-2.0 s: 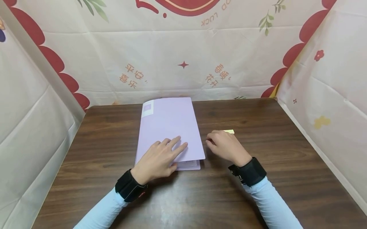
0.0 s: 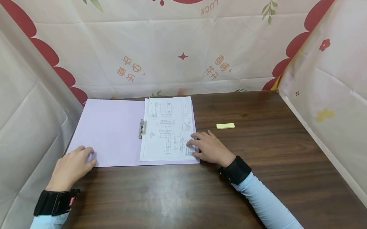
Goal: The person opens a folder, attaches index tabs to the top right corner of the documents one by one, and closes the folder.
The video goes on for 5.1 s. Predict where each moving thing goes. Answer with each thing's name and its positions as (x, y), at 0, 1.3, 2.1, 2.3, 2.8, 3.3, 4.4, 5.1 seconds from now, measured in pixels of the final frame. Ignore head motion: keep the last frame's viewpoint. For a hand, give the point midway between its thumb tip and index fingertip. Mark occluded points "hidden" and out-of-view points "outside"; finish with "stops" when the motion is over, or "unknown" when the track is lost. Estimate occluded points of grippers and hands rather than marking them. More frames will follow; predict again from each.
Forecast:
left hand: (99, 157) (123, 144) (158, 143) (158, 143) (162, 143) (169, 142) (225, 135) (224, 135)
right hand: (196, 150) (212, 131) (225, 127) (225, 127) (227, 123) (227, 124) (228, 123) (239, 121)

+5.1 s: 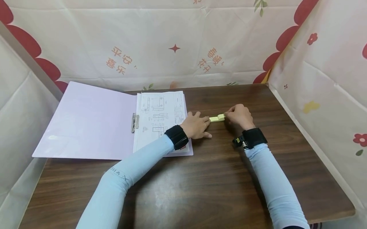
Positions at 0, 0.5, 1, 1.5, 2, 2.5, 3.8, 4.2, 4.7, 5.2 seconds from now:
yellow index tab: (220, 117) (224, 118) (229, 116) (241, 112) (235, 108) (227, 107) (190, 99) (184, 97) (179, 94) (178, 95)
left hand: (217, 128) (218, 128) (219, 128) (219, 130) (219, 129) (221, 130) (188, 119) stops
right hand: (231, 115) (238, 116) (244, 115) (251, 110) (242, 106) (231, 106) (195, 96) (189, 95) (185, 91) (183, 94)

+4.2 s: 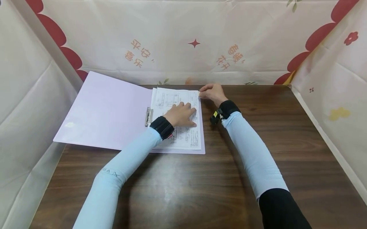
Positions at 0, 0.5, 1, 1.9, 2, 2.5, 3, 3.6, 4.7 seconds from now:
left hand: (202, 118) (202, 118) (201, 119) (202, 118) (202, 119) (202, 117) (202, 104) stops
right hand: (206, 93) (201, 89) (199, 91) (201, 92) (201, 92) (201, 92) (204, 92) (206, 92) (217, 94)

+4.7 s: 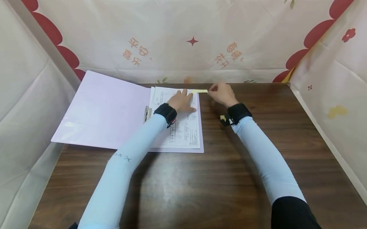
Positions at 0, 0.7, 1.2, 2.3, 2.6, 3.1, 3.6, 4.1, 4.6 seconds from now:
white technical drawing sheet: (175, 118) (175, 118) (175, 118) (174, 115) (173, 113) (134, 104) (127, 112) (129, 112) (124, 111)
yellow index tab: (200, 91) (201, 89) (201, 89) (201, 87) (200, 82) (134, 51) (115, 78) (117, 82) (105, 77)
left hand: (200, 103) (191, 138) (190, 139) (183, 139) (173, 129) (120, 128) (115, 139) (116, 139) (112, 145)
right hand: (215, 93) (205, 117) (204, 120) (193, 122) (194, 126) (193, 129) (193, 129) (162, 125) (157, 125)

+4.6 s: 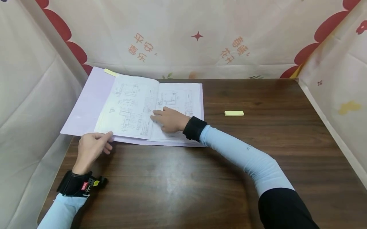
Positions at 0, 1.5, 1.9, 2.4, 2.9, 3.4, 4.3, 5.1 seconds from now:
yellow index tab: hidden hidden hidden hidden (229, 115) (230, 114) (235, 113) (240, 114)
left hand: (118, 139) (159, 140) (162, 139) (174, 137) (175, 138) (205, 127) (237, 126) (236, 125)
right hand: (161, 120) (164, 121) (178, 120) (232, 110) (235, 114) (238, 110) (239, 112) (249, 113)

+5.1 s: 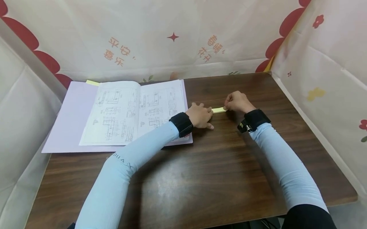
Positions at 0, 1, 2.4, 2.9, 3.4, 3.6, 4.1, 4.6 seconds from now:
yellow index tab: (222, 109) (234, 107) (229, 100) (224, 98) (212, 93) (208, 92) (192, 87) (179, 87)
left hand: (219, 120) (218, 120) (219, 121) (220, 118) (184, 100) (175, 103) (177, 114) (176, 114)
right hand: (230, 107) (240, 105) (231, 102) (228, 100) (214, 93) (211, 93) (195, 87) (182, 84)

